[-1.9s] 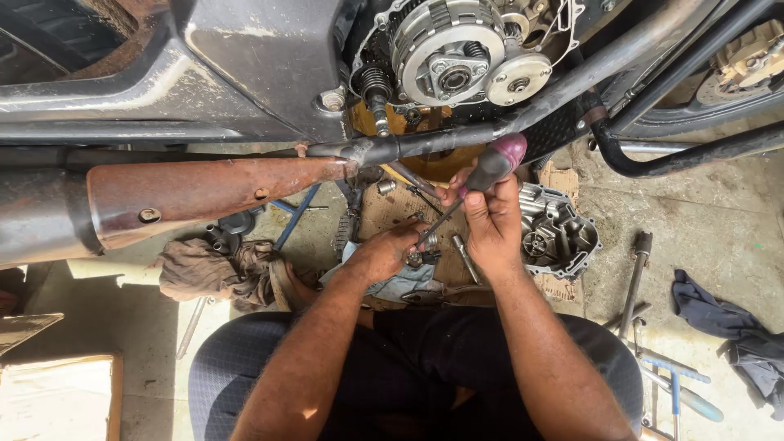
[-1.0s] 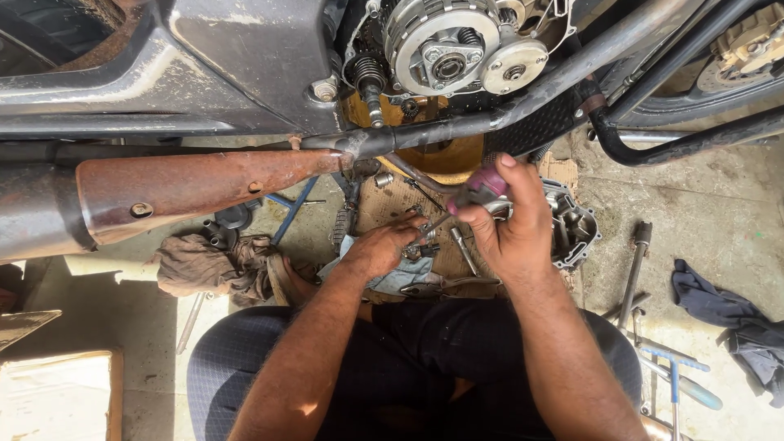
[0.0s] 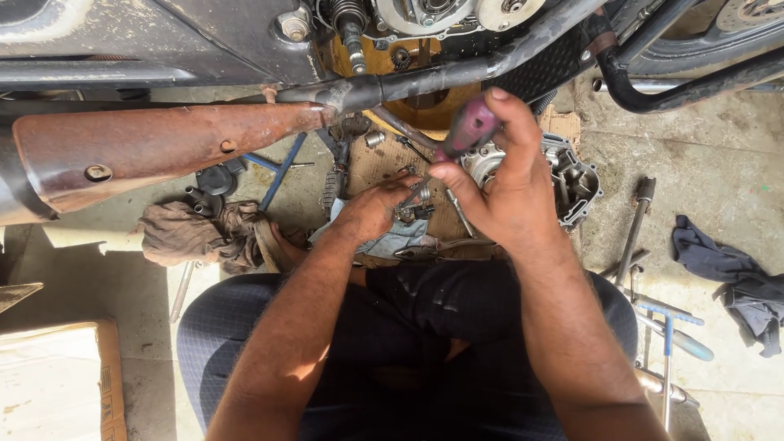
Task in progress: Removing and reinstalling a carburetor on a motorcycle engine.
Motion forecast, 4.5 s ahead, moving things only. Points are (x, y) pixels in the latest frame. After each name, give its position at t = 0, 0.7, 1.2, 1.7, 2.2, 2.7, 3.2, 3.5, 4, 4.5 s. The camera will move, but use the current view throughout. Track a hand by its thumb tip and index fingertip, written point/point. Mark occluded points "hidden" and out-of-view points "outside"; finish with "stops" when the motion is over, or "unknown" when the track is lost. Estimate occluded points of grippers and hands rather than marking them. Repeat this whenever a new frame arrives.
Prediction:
right hand: (435, 169)/(500, 103) (445, 159)/(497, 105) (444, 166)/(491, 113) (438, 168)/(493, 113) (450, 159)/(496, 109) (424, 180)/(472, 116) (436, 168)/(478, 117) (423, 173)/(469, 114) (432, 168)/(466, 114) (429, 163)/(468, 110)

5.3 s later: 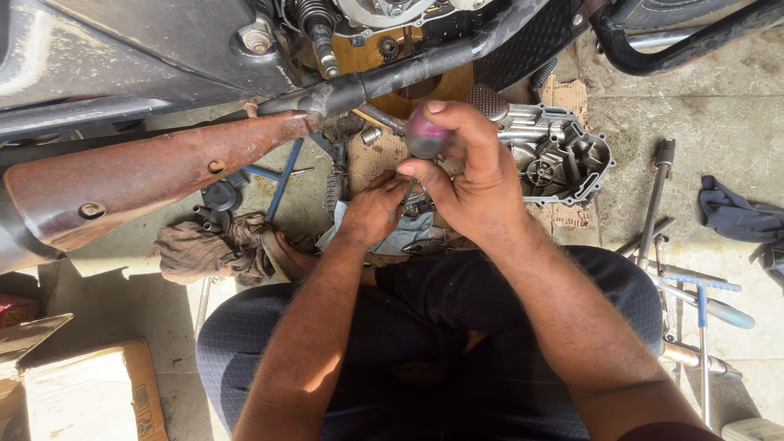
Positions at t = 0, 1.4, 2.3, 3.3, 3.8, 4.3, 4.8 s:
screwdriver with purple and black handle: (421, 145) (441, 176) (470, 158) (480, 134) (462, 122) (448, 117) (438, 118)
left hand: (400, 210)/(411, 178) (417, 214)/(399, 170) (404, 216)/(412, 170) (415, 205)/(428, 193) (415, 205)/(428, 194) (416, 205)/(425, 174) (417, 205)/(424, 175)
right hand: (406, 169)/(435, 112) (443, 150)/(433, 182) (551, 124)/(468, 126) (564, 98)/(490, 104) (497, 94)/(483, 63) (446, 137)/(483, 67) (437, 132)/(478, 59)

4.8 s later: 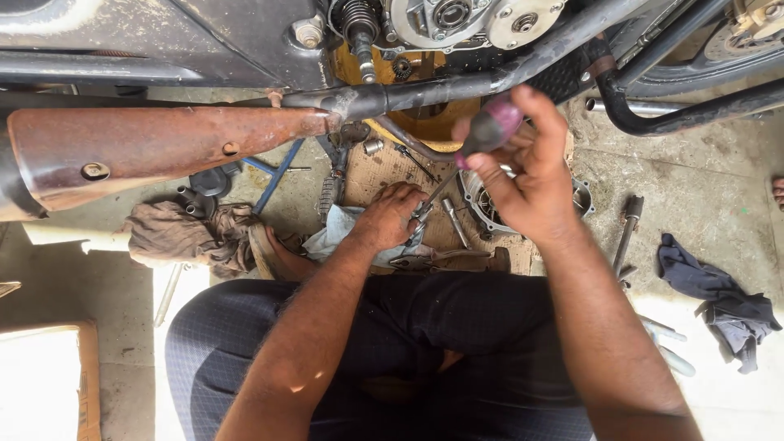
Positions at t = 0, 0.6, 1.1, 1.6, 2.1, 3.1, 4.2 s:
screwdriver with purple and black handle: (475, 143) (480, 149) (484, 146) (491, 157) (487, 149) (484, 155) (496, 162)
right hand: (468, 156)/(527, 95) (460, 166)/(510, 115) (459, 167)/(525, 105) (456, 174)/(527, 113) (464, 178)/(524, 118) (468, 169)/(534, 119) (467, 173)/(532, 124)

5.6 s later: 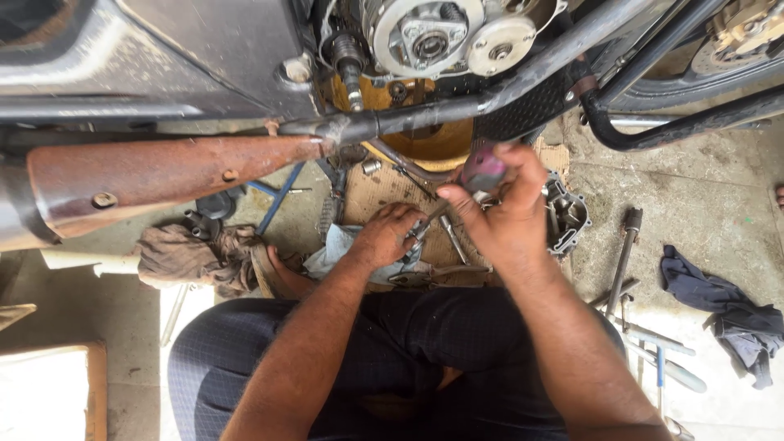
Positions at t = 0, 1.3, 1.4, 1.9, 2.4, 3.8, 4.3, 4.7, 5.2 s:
screwdriver with purple and black handle: (472, 181) (467, 193) (465, 194) (464, 186) (561, 208) (487, 154) (472, 148) (477, 144) (492, 148)
left hand: (413, 242)/(424, 216) (418, 250)/(419, 222) (418, 250)/(419, 222) (419, 253)/(416, 217) (405, 261)/(420, 205) (418, 238)/(416, 213) stops
right hand: (446, 193)/(499, 151) (482, 163)/(472, 159) (482, 156)/(472, 154) (481, 139)/(480, 136) (624, 195)/(576, 177) (522, 143)/(514, 107) (456, 164)/(506, 114) (466, 155)/(516, 109) (461, 155)/(528, 105)

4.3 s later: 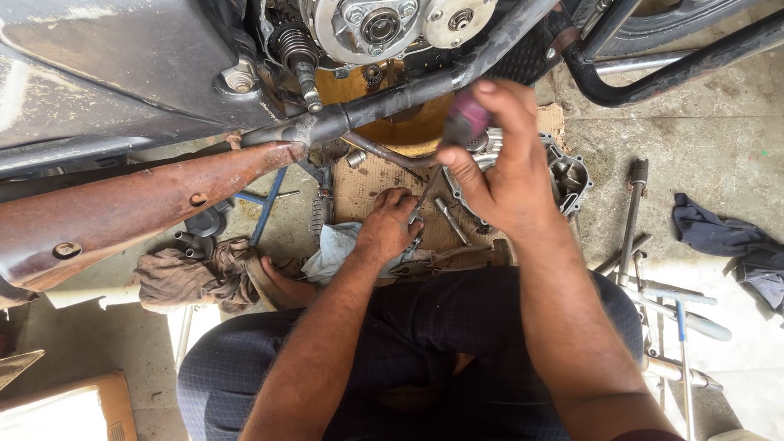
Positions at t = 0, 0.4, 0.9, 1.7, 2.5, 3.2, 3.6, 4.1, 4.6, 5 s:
screwdriver with purple and black handle: (454, 136) (460, 130) (477, 132) (461, 130) (453, 139) (463, 131) (466, 132) (455, 138) stops
right hand: (440, 154)/(485, 95) (450, 142)/(496, 86) (446, 142)/(510, 80) (449, 141)/(497, 87) (437, 153)/(478, 101) (441, 146)/(498, 89) (435, 147)/(498, 87) (436, 153)/(480, 96) stops

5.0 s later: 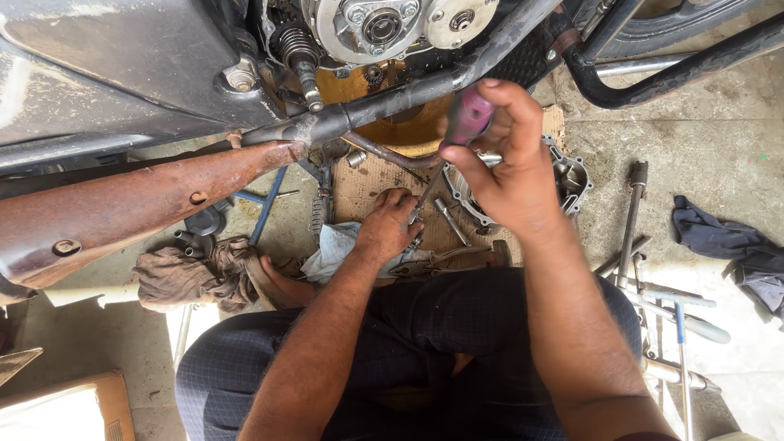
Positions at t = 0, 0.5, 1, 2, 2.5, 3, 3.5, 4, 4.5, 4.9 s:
screwdriver with purple and black handle: (457, 135) (459, 136) (458, 137) (461, 159) (455, 148) (459, 153) (478, 147) hidden hidden hidden
metal carburetor: (413, 225) (414, 227) (414, 225) (413, 227) (413, 224) (414, 224) (412, 228) (384, 222) (335, 219) (355, 222)
left hand: (421, 228)/(416, 200) (421, 229)/(416, 198) (423, 229)/(418, 197) (420, 227)/(415, 201) (421, 225)/(416, 200) (421, 224)/(417, 199) (421, 229)/(419, 204) (391, 214)/(372, 196) (298, 233)/(322, 214) (326, 225)/(360, 219)
right hand: (443, 150)/(487, 94) (436, 150)/(486, 94) (437, 157)/(485, 97) (496, 100)/(483, 140) (475, 88)/(458, 108) (469, 112)/(457, 137) (512, 85)/(498, 108) (449, 259)/(447, 257) (354, 337)/(355, 316) (404, 237)/(396, 212)

